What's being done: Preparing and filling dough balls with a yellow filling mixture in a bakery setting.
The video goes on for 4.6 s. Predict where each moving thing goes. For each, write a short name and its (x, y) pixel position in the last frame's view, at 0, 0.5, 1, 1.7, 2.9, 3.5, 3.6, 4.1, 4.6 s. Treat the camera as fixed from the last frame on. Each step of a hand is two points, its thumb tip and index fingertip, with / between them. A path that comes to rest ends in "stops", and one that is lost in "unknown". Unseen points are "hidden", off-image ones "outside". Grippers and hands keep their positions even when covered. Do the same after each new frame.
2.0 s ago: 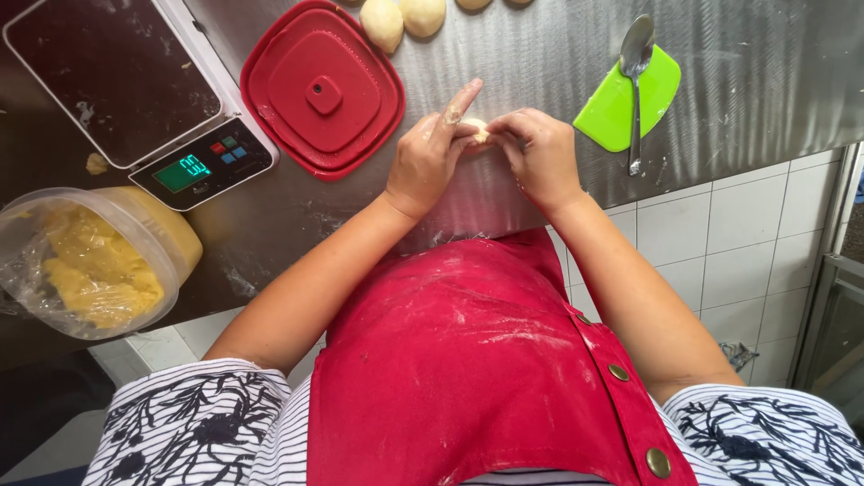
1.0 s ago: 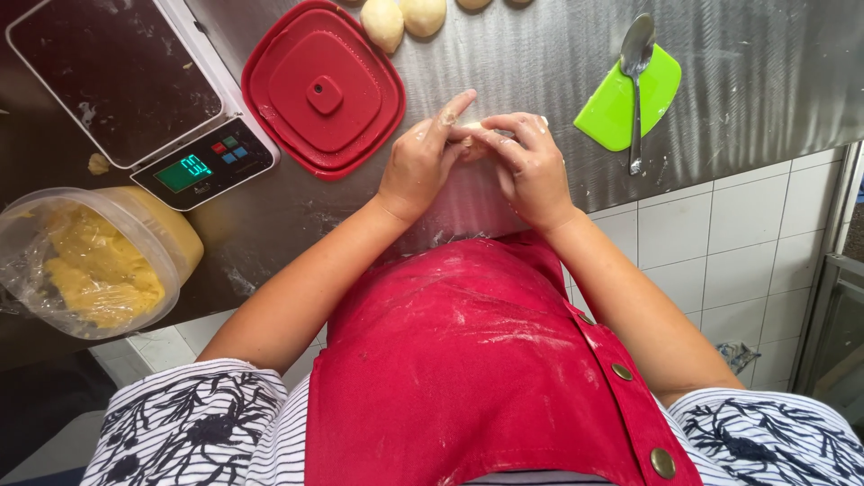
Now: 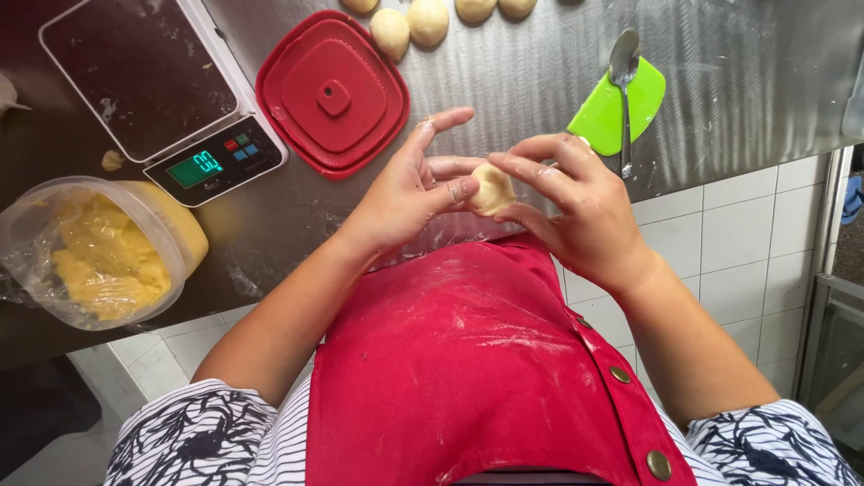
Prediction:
pale dough ball: (491, 190) (495, 180) (602, 212) (822, 247) (822, 266) (831, 269) (836, 269) (833, 259) (832, 239)
left hand: (472, 179)/(466, 111) (472, 167)/(482, 129) (572, 189)/(583, 155) (797, 210)/(779, 177) (821, 255)/(801, 198) (815, 243)/(799, 192) (805, 246)/(793, 190) (827, 254)/(819, 176) (818, 253)/(799, 176)
right hand: (497, 211)/(498, 161) (513, 194)/(512, 170) (614, 224)/(622, 216) (861, 264)/outside (845, 270)/outside (836, 283)/outside (845, 295)/outside (851, 272)/outside (819, 266)/outside

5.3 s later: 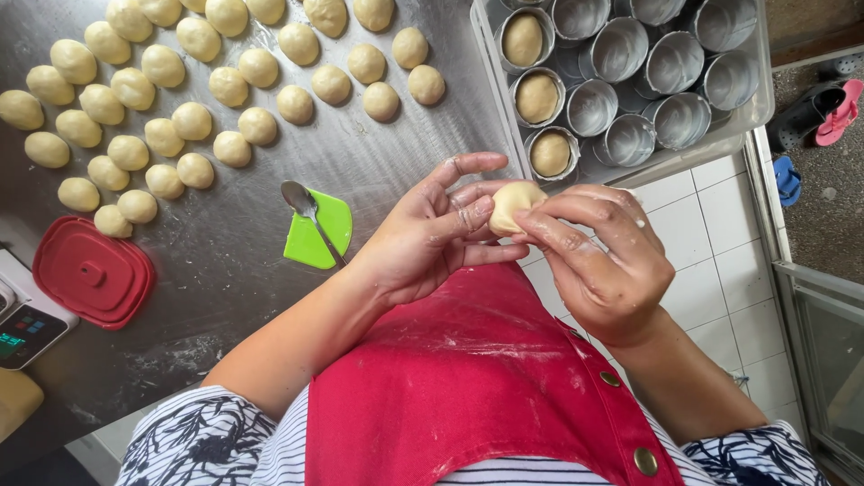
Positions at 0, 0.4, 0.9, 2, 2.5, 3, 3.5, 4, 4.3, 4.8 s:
pale dough ball: (516, 209) (515, 223) (515, 228) (528, 195) (522, 203) (519, 213) (525, 221) (521, 218) (531, 212) (631, 161)
left hand: (485, 199)/(502, 159) (491, 215)/(506, 160) (490, 222)/(504, 174) (506, 223)/(496, 157) (495, 207)/(488, 156) (496, 213)/(491, 153) (494, 213)/(501, 168) (495, 209)/(503, 166) (507, 212)/(511, 163) (610, 180)/(633, 119)
right hand: (523, 232)/(526, 208) (518, 249)/(524, 216) (517, 249)/(529, 229) (532, 210)/(552, 188) (524, 231)/(549, 190) (534, 230)/(536, 205) (539, 232)/(537, 211) (526, 227)/(531, 220) (623, 233)/(626, 186) (661, 192)/(662, 188)

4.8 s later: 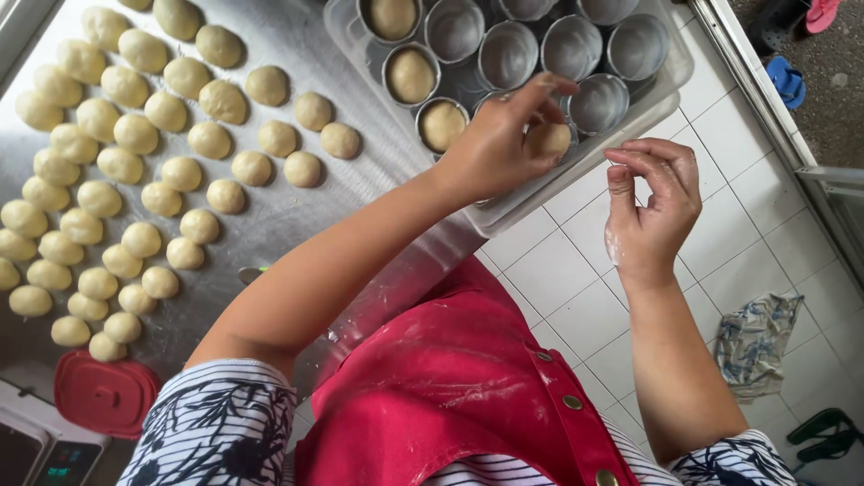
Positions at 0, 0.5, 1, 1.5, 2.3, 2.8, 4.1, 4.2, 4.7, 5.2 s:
pale dough ball: (547, 139) (538, 154) (531, 167) (531, 167) (531, 167) (531, 167) hidden hidden hidden hidden
pale dough ball: (41, 111) (41, 111) (41, 111) (41, 111) (20, 48) hidden (209, 290) (211, 290) (217, 273) (224, 267)
left hand: (556, 157)/(563, 92) (553, 147)/(594, 116) (526, 141)/(575, 100) (398, 117)/(417, 50) (39, 36)/(16, 25) unknown
right hand: (607, 160)/(608, 155) (586, 170)/(570, 155) (586, 173)/(562, 152) (608, 200)/(585, 174) (572, 253)/(544, 242) (319, 287)/(289, 284) (258, 308)/(228, 264) (252, 307)/(223, 260) (278, 327)/(243, 285) (285, 315)/(251, 280)

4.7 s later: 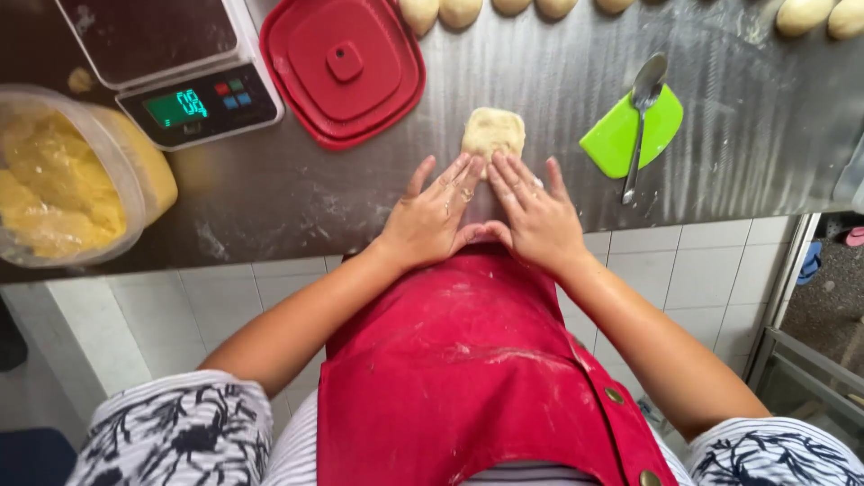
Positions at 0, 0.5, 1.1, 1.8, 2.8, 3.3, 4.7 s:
pale dough ball: (493, 138) (496, 136) (490, 159) (501, 162) (466, 160) stops
metal spoon: (641, 116) (641, 116) (641, 116) (641, 116) (641, 116) (621, 132) outside
left hand: (485, 229)/(477, 163) (482, 221)/(474, 155) (481, 206)/(470, 142) (482, 247)/(484, 191) (468, 214)/(466, 159) (112, 281)/outside (35, 264)/outside
right hand: (486, 224)/(495, 165) (504, 219)/(508, 167) (511, 193)/(522, 132) (495, 246)/(494, 194) (621, 182)/(650, 163) (674, 168)/(688, 158) outside

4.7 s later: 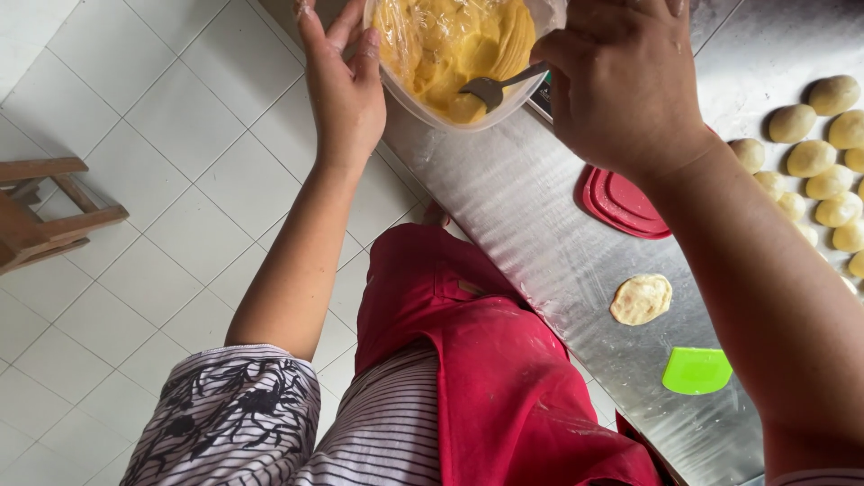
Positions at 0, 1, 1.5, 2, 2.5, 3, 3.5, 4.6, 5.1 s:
pale dough ball: (641, 298) (641, 298) (641, 298) (641, 298) (641, 298) (638, 323) (657, 324) (653, 343) (649, 341)
metal spoon: (510, 82) (762, 390) (766, 417) (749, 411) (783, 425) (786, 442) stops
left hand: (371, 33)/outside (638, 373)/(686, 339) (608, 364)/(667, 334) (639, 389)/(692, 368) (643, 322)/(694, 304) (645, 329)/(678, 290) (646, 356)/(680, 314) (673, 355)/(722, 361) (673, 362)/(714, 365)
right hand: (583, 70)/(553, 71) (725, 396)/(720, 388) (720, 416)/(712, 411) (712, 420)/(708, 412) (692, 390)/(708, 391) (666, 351)/(670, 355) (667, 356)/(681, 357) (666, 364)/(702, 371) (659, 363)/(672, 359)

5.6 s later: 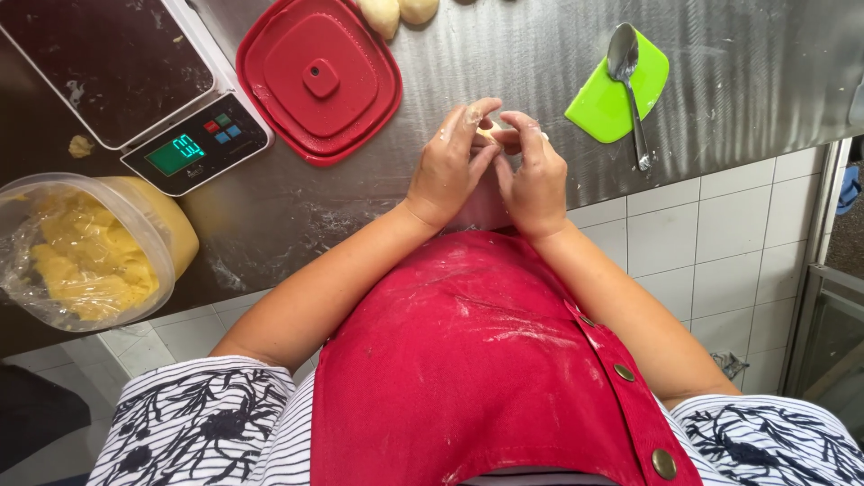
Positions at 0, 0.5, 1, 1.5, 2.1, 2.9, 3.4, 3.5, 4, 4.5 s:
pale dough ball: (490, 135) (495, 140) (493, 145) (495, 143) (492, 135) (506, 159) (554, 158) (580, 166) (718, 182) (779, 204)
left hand: (494, 144)/(495, 99) (485, 138)/(499, 103) (482, 141)/(492, 91) (491, 149)/(495, 113) (483, 148)/(480, 115) (485, 153)/(487, 109) (537, 159)/(540, 90) (564, 167)/(567, 96) (722, 187)/(713, 128) (799, 193)/(778, 153)
right hand: (493, 152)/(505, 115) (496, 154)/(514, 113) (507, 152)/(534, 105) (513, 152)/(509, 137) (505, 154)/(507, 131) (508, 181)/(529, 145) (575, 173)/(592, 162) (602, 179)/(636, 153) (786, 194)/(811, 175) (829, 226)/outside

